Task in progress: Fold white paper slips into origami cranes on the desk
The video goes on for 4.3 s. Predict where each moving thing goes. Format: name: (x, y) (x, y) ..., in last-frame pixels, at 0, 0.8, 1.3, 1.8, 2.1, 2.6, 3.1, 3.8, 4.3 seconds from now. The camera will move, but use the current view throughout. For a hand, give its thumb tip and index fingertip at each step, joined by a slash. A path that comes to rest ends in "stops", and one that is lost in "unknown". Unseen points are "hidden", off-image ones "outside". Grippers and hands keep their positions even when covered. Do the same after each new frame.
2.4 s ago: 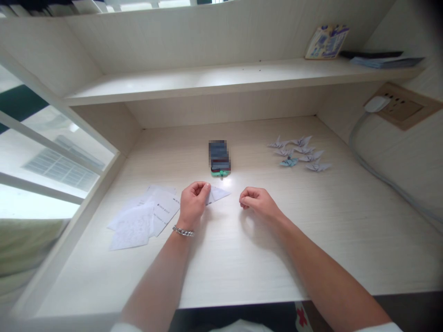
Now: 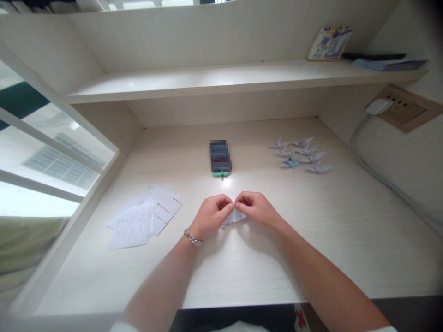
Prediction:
folded white paper slip: (234, 215) (228, 202) (236, 209) (241, 201) (240, 199) (233, 205) (232, 191) (229, 193) (230, 195)
left hand: (233, 205)/(234, 209) (226, 195)/(226, 197) (234, 204)/(236, 206) (224, 205)/(228, 208) (226, 198)/(229, 198) (232, 201)/(231, 198) (228, 196)/(224, 192) (230, 197)/(227, 196) (230, 196)/(226, 185)
right hand: (239, 206)/(236, 208) (237, 197)/(238, 200) (235, 201)/(234, 203) (244, 190)/(244, 193) (244, 189)/(244, 193) (236, 207)/(232, 200) (236, 199)/(234, 198) (233, 203)/(228, 196) (234, 202)/(230, 196)

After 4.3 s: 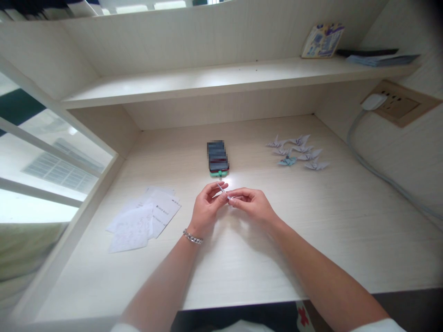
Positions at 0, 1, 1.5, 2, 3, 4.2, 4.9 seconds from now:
folded white paper slip: (227, 195) (227, 193) (235, 196) (235, 203) (238, 204) (234, 205) (232, 197)
left hand: (227, 195)/(223, 185) (230, 197)/(225, 185) (237, 205)/(236, 188) (227, 197)/(229, 193) (228, 200)/(230, 199) (230, 201)/(230, 201) (230, 200)/(229, 196)
right hand: (231, 202)/(228, 196) (234, 198)/(228, 194) (240, 198)/(231, 192) (238, 201)/(231, 195) (235, 199)/(231, 198) (234, 197)/(234, 197) (235, 197)/(235, 186)

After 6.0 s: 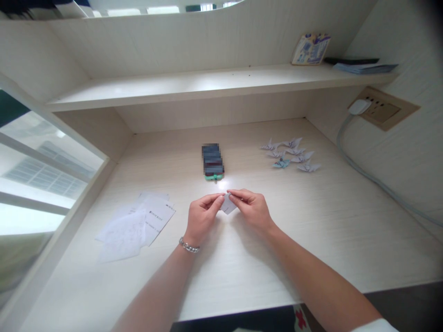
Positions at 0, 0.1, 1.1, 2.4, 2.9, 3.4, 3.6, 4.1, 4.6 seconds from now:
right hand: (232, 198)/(226, 193) (231, 199)/(225, 194) (230, 201)/(226, 194) (230, 201)/(227, 201) (229, 200)/(227, 203) (229, 200)/(227, 203) (229, 200)/(227, 204) (230, 201)/(229, 195) (227, 203)/(225, 201)

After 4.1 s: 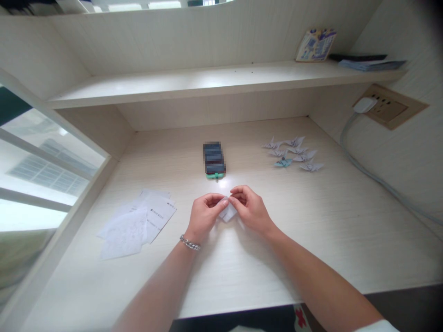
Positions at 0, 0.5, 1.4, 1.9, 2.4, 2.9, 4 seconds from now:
folded white paper slip: (228, 210) (227, 210) (227, 211) (228, 199) (228, 199) (228, 203) (224, 201)
left hand: (228, 203)/(228, 200) (227, 201)/(226, 198) (227, 202)/(225, 199) (233, 208)/(229, 204) (227, 200)/(226, 207) (229, 202)/(229, 201) (218, 194)/(218, 196)
right hand: (232, 200)/(230, 193) (228, 202)/(227, 199) (231, 203)/(225, 199) (236, 194)/(233, 191) (235, 194)/(233, 190) (234, 196)/(232, 192) (221, 207)/(225, 207)

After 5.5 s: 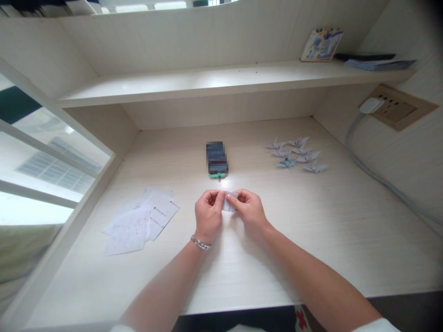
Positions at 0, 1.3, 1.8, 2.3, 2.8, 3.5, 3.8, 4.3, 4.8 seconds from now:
folded white paper slip: (228, 201) (227, 195) (226, 205) (229, 216) (231, 209) (226, 203) (227, 214) (221, 207) (233, 204)
left hand: (224, 193)/(224, 195) (228, 200)/(227, 196) (223, 199)/(227, 194) (227, 208)/(230, 210) (224, 201)/(226, 201) (220, 197)/(221, 201) (228, 204)/(229, 205) (219, 193)/(219, 196) (225, 199)/(226, 202)
right hand: (229, 197)/(229, 198) (237, 192)/(233, 194) (235, 200)/(233, 193) (234, 206)/(231, 210) (238, 199)/(237, 202) (235, 198)/(232, 200) (234, 205)/(232, 210) (236, 206)/(235, 210) (234, 197)/(233, 199)

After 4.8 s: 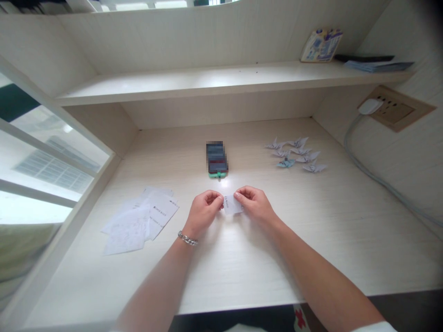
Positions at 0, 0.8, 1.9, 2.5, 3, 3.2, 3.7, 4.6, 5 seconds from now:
left hand: (225, 198)/(226, 201) (228, 200)/(228, 205) (228, 199)/(227, 199) (225, 198)/(223, 198) (225, 198)/(224, 185) (226, 198)/(226, 196) (221, 195)/(223, 193) (225, 200)/(225, 198) (224, 202)/(224, 200)

